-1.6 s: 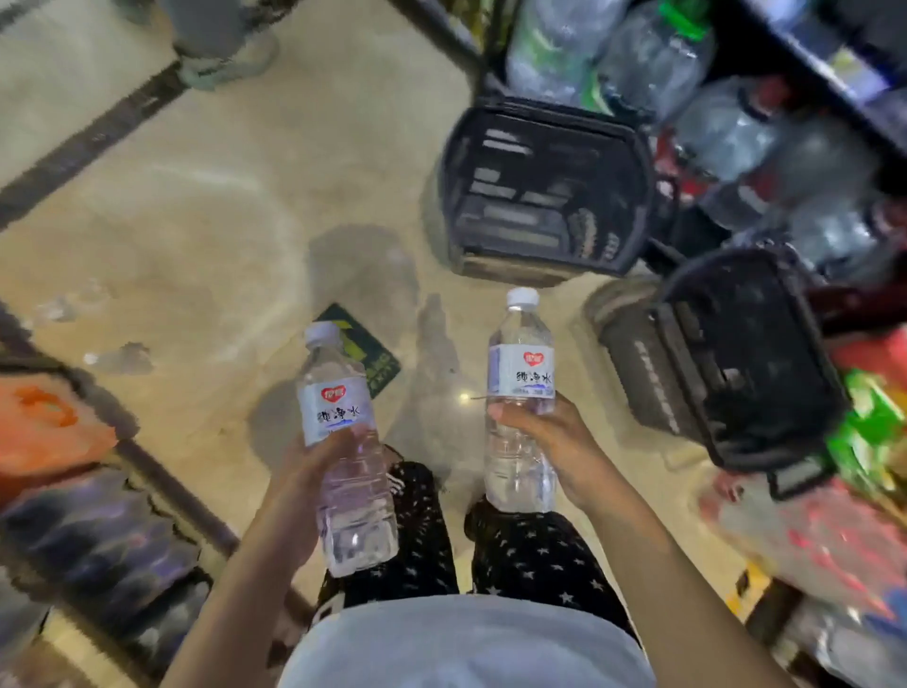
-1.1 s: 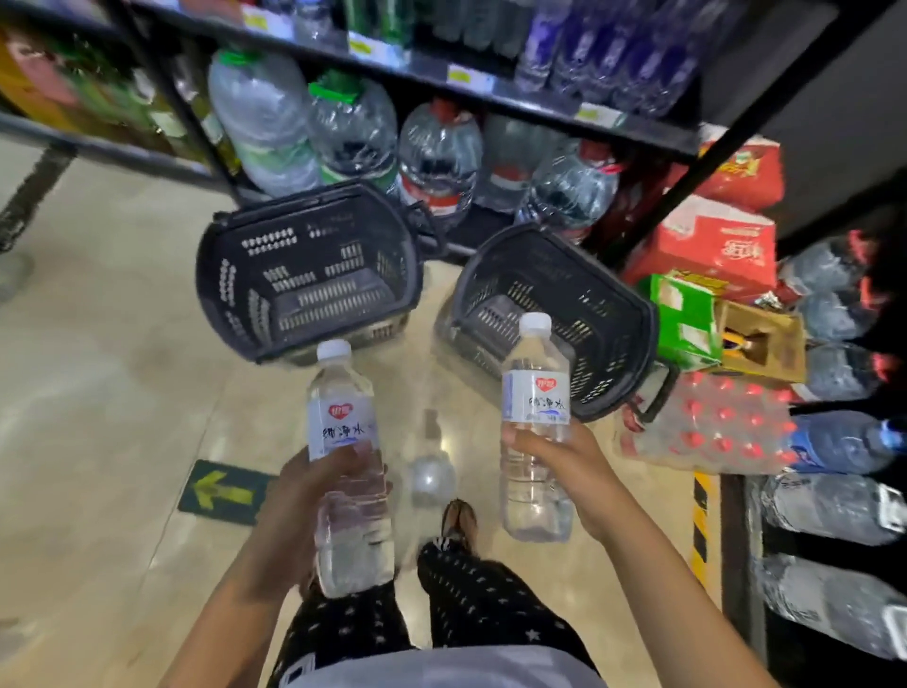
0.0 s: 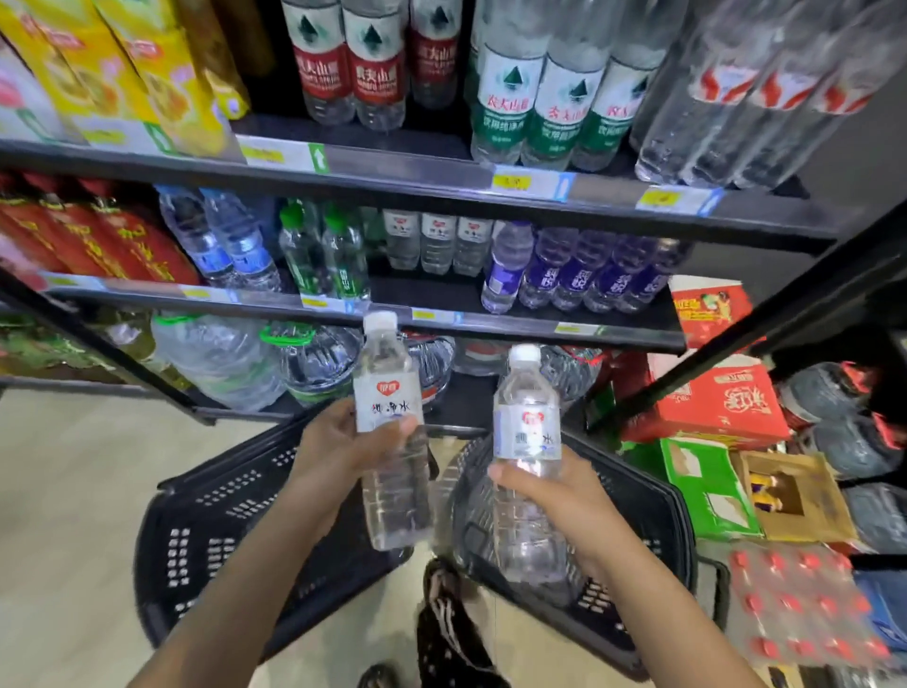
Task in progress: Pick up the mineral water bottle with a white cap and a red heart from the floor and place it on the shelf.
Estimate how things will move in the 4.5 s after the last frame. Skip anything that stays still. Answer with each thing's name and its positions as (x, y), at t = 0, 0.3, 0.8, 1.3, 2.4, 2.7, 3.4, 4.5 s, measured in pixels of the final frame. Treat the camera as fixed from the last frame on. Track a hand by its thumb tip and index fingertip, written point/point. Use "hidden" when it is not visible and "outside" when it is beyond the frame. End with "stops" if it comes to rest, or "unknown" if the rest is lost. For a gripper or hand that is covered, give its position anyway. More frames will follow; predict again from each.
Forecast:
small white-capped water bottle with red heart label: (391, 433) (403, 313) (408, 259) (404, 258) (388, 240) (390, 240) (394, 242) (360, 268)
small white-capped water bottle with red heart label: (527, 465) (473, 327) (448, 259) (440, 260) (425, 241) (424, 242) (429, 244) (386, 272)
left hand: (419, 431)/(402, 411) (414, 322)/(401, 315) (421, 267)/(411, 247) (415, 267)/(406, 250) (398, 274)/(385, 258) (406, 264)/(385, 252) (397, 267)/(377, 259) (266, 534)/(211, 521)
right hand: (489, 473)/(501, 454) (449, 347)/(471, 334) (428, 270)/(457, 253) (420, 275)/(446, 264) (413, 273)/(434, 257) (413, 282)/(435, 268) (421, 272)/(436, 260) (302, 511)/(319, 450)

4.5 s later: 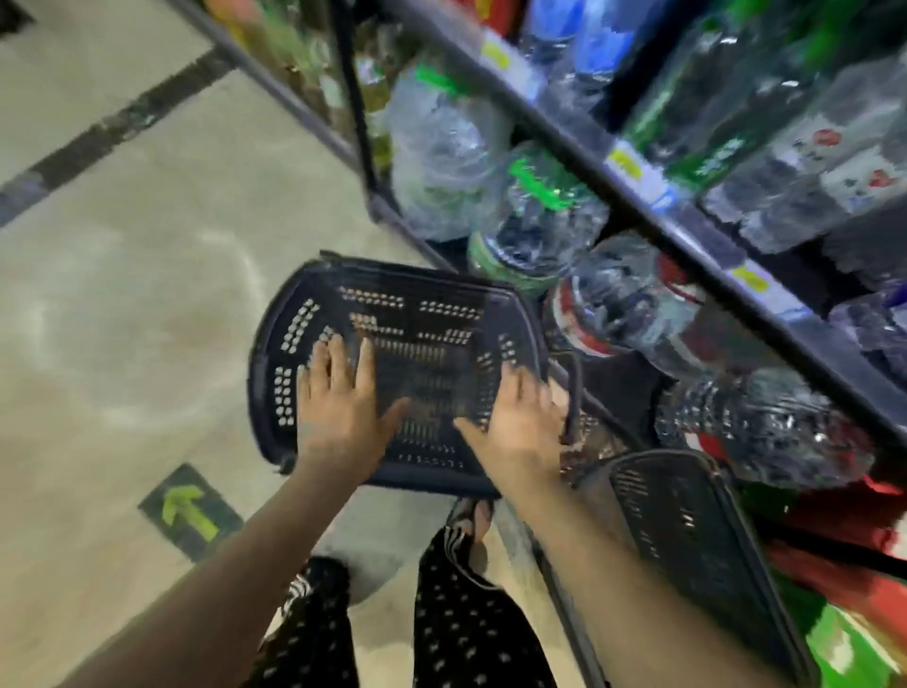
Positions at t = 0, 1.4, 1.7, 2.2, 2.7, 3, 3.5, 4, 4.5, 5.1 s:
left hand: (405, 398)/(361, 341) outside outside outside outside outside outside outside outside outside
right hand: (456, 406)/(512, 351) outside outside outside outside outside outside outside outside outside

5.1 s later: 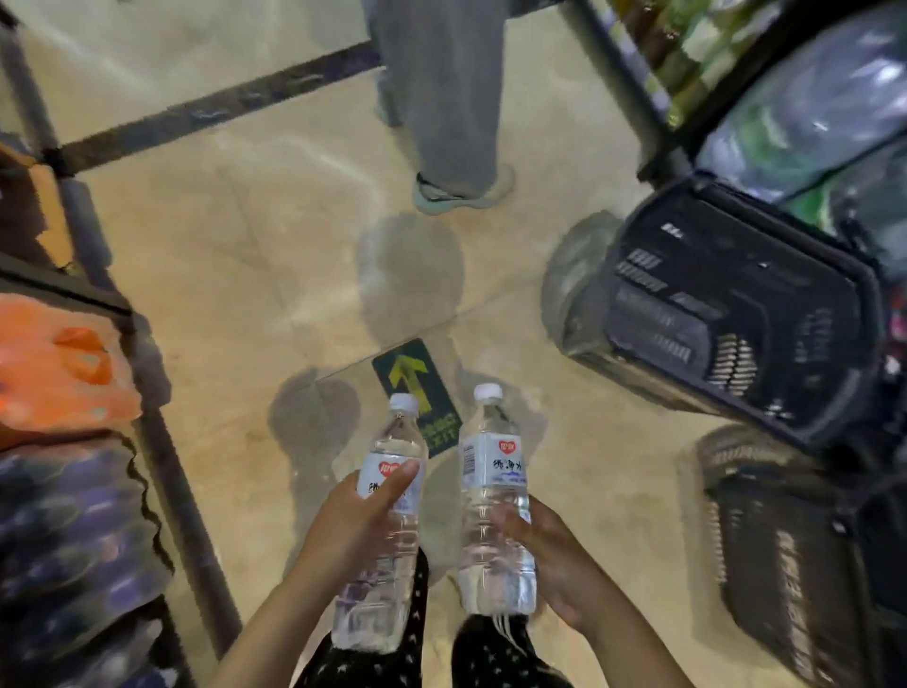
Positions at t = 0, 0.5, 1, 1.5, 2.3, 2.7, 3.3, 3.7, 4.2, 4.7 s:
small white-capped water bottle with red heart label: (384, 528) (798, 660) outside outside outside outside outside outside outside outside
small white-capped water bottle with red heart label: (495, 502) outside outside outside outside outside outside outside stops
left hand: (425, 462)/(413, 483) (855, 614)/(801, 612) outside outside outside outside outside outside outside outside
right hand: (482, 516)/(475, 497) outside/(871, 663) outside outside outside outside outside outside outside outside

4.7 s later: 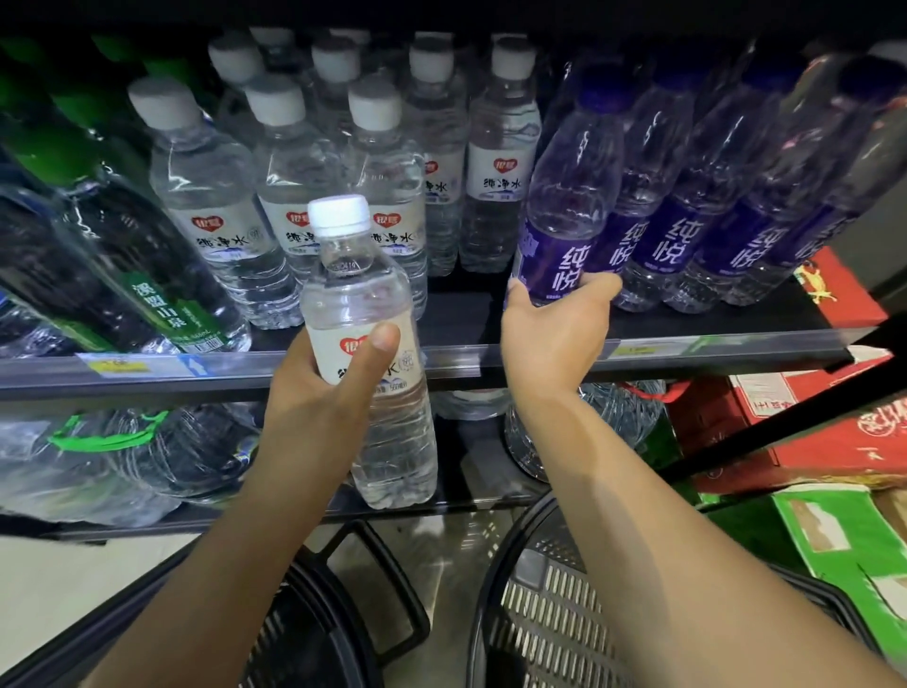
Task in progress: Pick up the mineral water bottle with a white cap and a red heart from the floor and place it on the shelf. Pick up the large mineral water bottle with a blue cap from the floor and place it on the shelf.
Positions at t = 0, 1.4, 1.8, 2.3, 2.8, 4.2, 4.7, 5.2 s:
small white-capped water bottle with red heart label: (368, 359) (508, 242) (489, 200) (455, 246) (452, 214) hidden hidden hidden
left hand: (383, 319)/(379, 321) (516, 252)/(469, 237) (423, 325)/(354, 279) (374, 411)/(312, 355) (352, 455)/(287, 391) unknown
right hand: (515, 278)/(572, 280) (449, 343)/(483, 293) (437, 280)/(488, 236) (431, 313)/(482, 270) (436, 282)/(488, 266) unknown

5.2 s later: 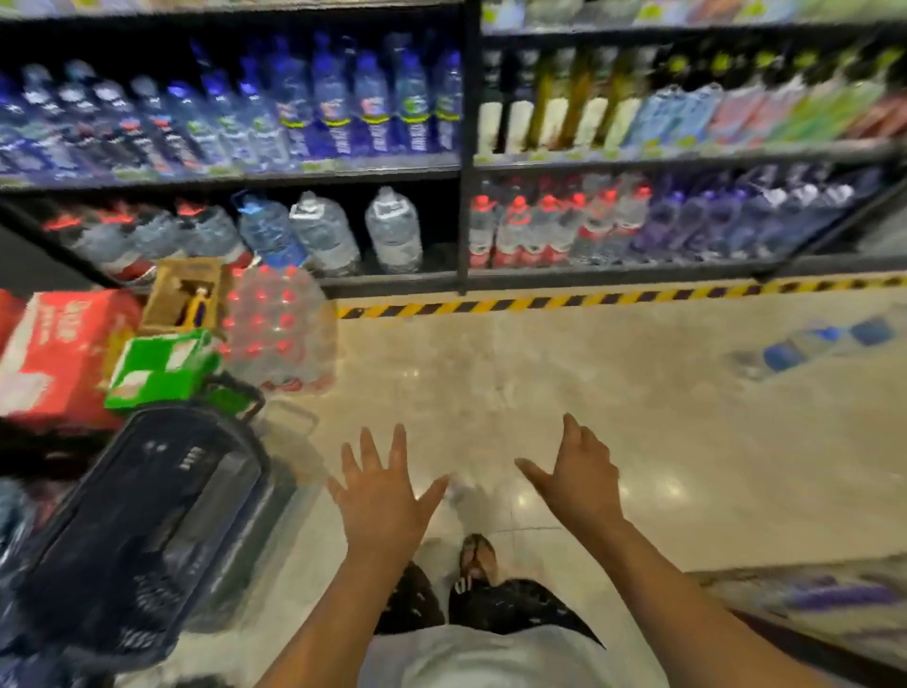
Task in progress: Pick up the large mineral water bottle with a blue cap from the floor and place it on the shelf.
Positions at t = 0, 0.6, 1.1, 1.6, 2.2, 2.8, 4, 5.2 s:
large water bottle with blue cap and handle: (867, 333) (867, 333) (867, 333) (867, 333) (867, 333) (867, 333) (867, 333) (889, 288)
left hand: (448, 469)/(396, 416) (560, 311)/(539, 260) (771, 283)/(755, 237) (881, 238)/(871, 204) outside outside (896, 279)/(847, 275) outside/(900, 267)
right hand: (516, 453)/(570, 412) (617, 358)/(675, 353) (803, 340)/(857, 356) outside outside outside outside/(905, 256) outside

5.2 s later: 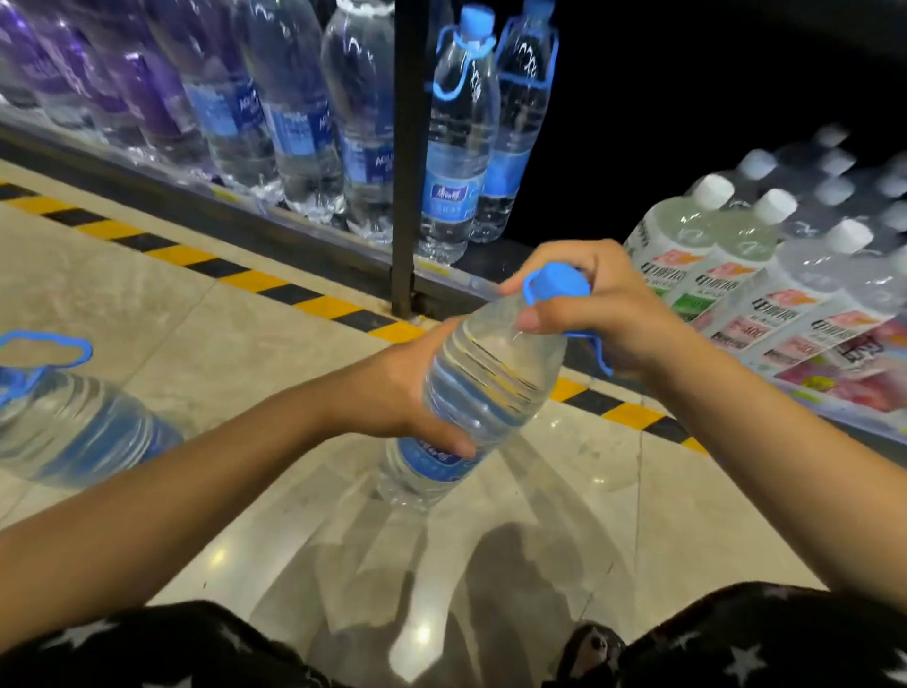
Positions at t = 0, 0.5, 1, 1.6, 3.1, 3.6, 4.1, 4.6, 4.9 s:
large water bottle with blue cap and handle: (475, 390) (470, 305) (535, 220) (510, 159) (425, 255) stops
large water bottle with blue cap and handle: (78, 430) (78, 430) (78, 430) (78, 430) (78, 430) (78, 430) (89, 434) (224, 366) (357, 323)
left hand: (478, 457)/(500, 323) (519, 329)/(483, 261) (526, 317)/(464, 191) (456, 316)/(413, 302) (392, 352)/(354, 283) (55, 421)/outside (122, 456)/(53, 387) (240, 326)/(199, 325) (381, 272)/(368, 295)
right hand: (513, 332)/(500, 296) (496, 266)/(505, 221) (526, 196)/(546, 153) (496, 152)/(525, 120) (473, 252)/(531, 213) (225, 418)/(214, 305) (286, 451)/(298, 367) (249, 478)/(278, 342) (383, 402)/(397, 318)

